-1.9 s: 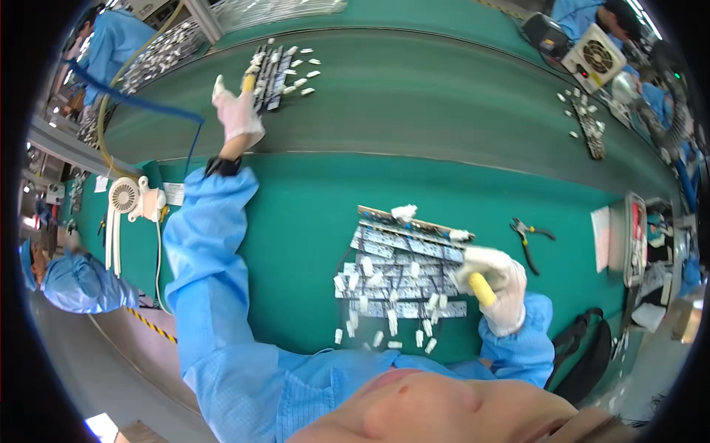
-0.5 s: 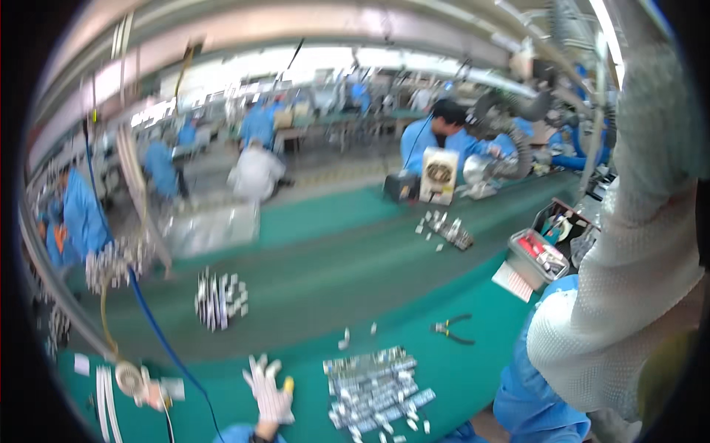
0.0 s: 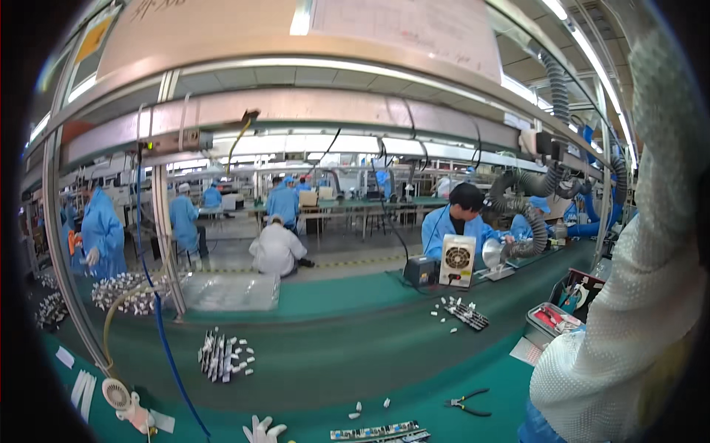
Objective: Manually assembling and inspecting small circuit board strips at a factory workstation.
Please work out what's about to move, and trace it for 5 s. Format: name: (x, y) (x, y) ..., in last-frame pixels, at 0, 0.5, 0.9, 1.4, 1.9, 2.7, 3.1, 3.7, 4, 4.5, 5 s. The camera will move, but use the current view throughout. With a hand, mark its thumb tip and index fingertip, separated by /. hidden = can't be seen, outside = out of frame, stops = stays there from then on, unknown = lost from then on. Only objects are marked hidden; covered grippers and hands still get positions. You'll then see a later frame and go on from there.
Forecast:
white circuit board strip with wired connectors: (375, 431) (375, 431) (375, 431) (375, 431) (373, 429) (372, 413) (374, 432) (381, 437) (378, 437) stops
left hand: outside/(280, 427) outside/(280, 427) (290, 442)/(281, 425) (288, 441)/(281, 425) outside (298, 434)/(310, 421) outside/(330, 442) outside outside outside outside/(324, 440)

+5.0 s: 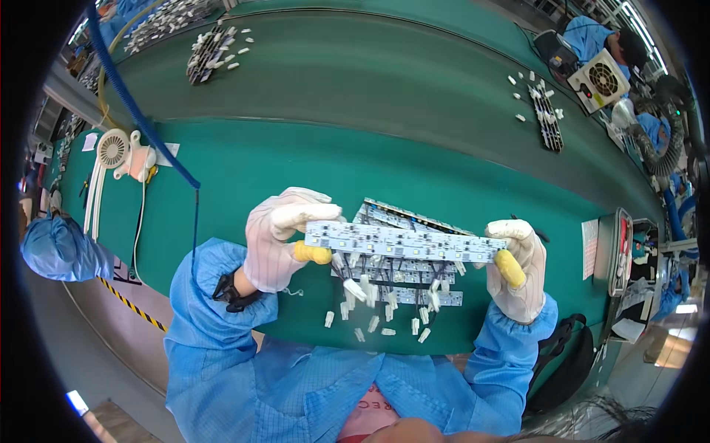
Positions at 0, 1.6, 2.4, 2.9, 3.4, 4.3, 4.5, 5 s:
white circuit board strip with wired connectors: (404, 243) (409, 237) (402, 232) (394, 232) (398, 231) (394, 233) (399, 224) (401, 226)
left hand: (336, 259)/(333, 211) (330, 248)/(327, 199) (331, 235)/(333, 194) (325, 234)/(325, 198) (326, 210)/(322, 173) (318, 254)/(326, 198) (326, 234)/(334, 209) (309, 206)/(328, 181)
right hand: (496, 255)/(491, 234) (492, 247)/(484, 228) (491, 241)/(483, 222) (486, 241)/(480, 217) (483, 264)/(480, 232) (487, 233)/(474, 220) (489, 221)/(472, 210) (478, 246)/(468, 243)

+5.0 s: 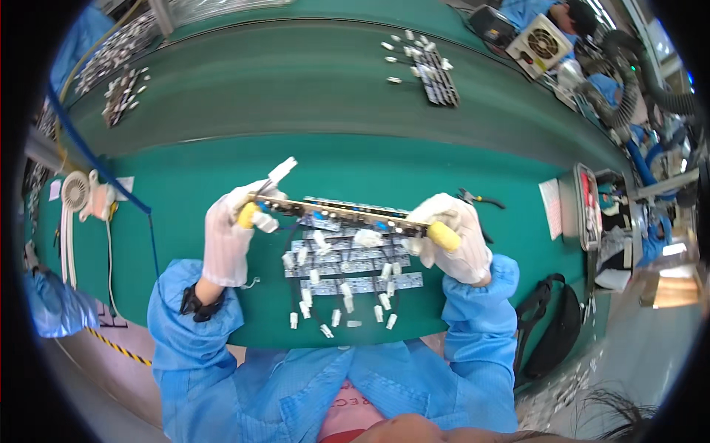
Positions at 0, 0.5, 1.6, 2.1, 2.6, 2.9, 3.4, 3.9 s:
white circuit board strip with wired connectors: (342, 215) (350, 213) (200, 185) stops
bundle of circuit board strips: (434, 75) (434, 75) (408, 65) (362, 185) (365, 190) stops
white circuit board strip with wired connectors: hidden hidden hidden (349, 156) (370, 156) (360, 221) (358, 227) (352, 224)
left hand: (256, 212)/(269, 184) (257, 212)/(272, 195) (328, 259)/(344, 224) (327, 227)/(335, 193) (307, 234)/(300, 181) (259, 223)/(276, 174) (303, 266)/(291, 222) (292, 256)/(283, 216)
right hand: (423, 221)/(415, 220) (450, 200)/(427, 213) (419, 92)/(417, 77) (404, 201)/(386, 189) (420, 168)/(423, 151) (444, 207)/(443, 183) (437, 211)/(431, 191) (449, 208)/(436, 193)

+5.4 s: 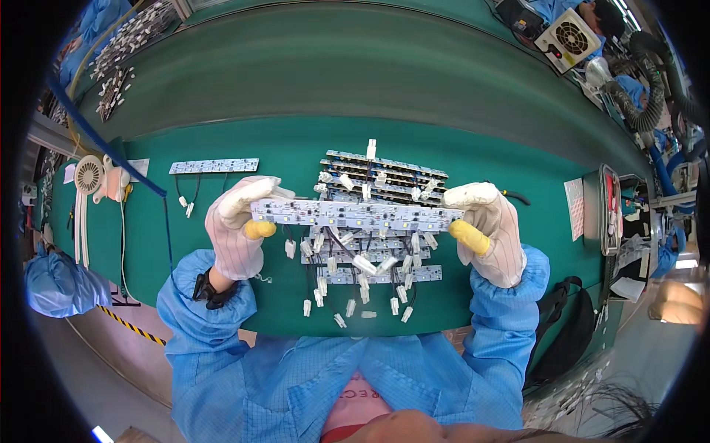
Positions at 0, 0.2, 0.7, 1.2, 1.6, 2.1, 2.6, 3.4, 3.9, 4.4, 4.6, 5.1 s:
white circuit board strip with wired connectors: (356, 215) (351, 215) (360, 211) (358, 226) (357, 225) (357, 228) (352, 211) (364, 201) stops
black and yellow cutting pliers: (511, 196) (511, 196) (495, 200) (416, 225) (408, 227) (437, 190) (468, 192) (505, 195) stops
left hand: (271, 233)/(271, 182) (266, 215)/(265, 178) (284, 204)/(285, 181) (295, 228)/(295, 192) (297, 227)/(293, 192) (293, 224)/(293, 195) (279, 214)/(286, 182) (297, 211)/(296, 188) (304, 219)/(305, 197) (305, 220)/(305, 197) (302, 221)/(304, 194) (300, 220)/(304, 186)
right hand: (457, 224)/(452, 196) (446, 229)/(440, 200) (490, 221)/(508, 187) (419, 241)/(434, 198) (415, 244)/(429, 202) (437, 208)/(452, 181) (470, 190)/(471, 162) (444, 205)/(431, 184) (445, 205)/(432, 190) (448, 209)/(433, 191) (446, 208)/(433, 184) (444, 209)/(434, 183)

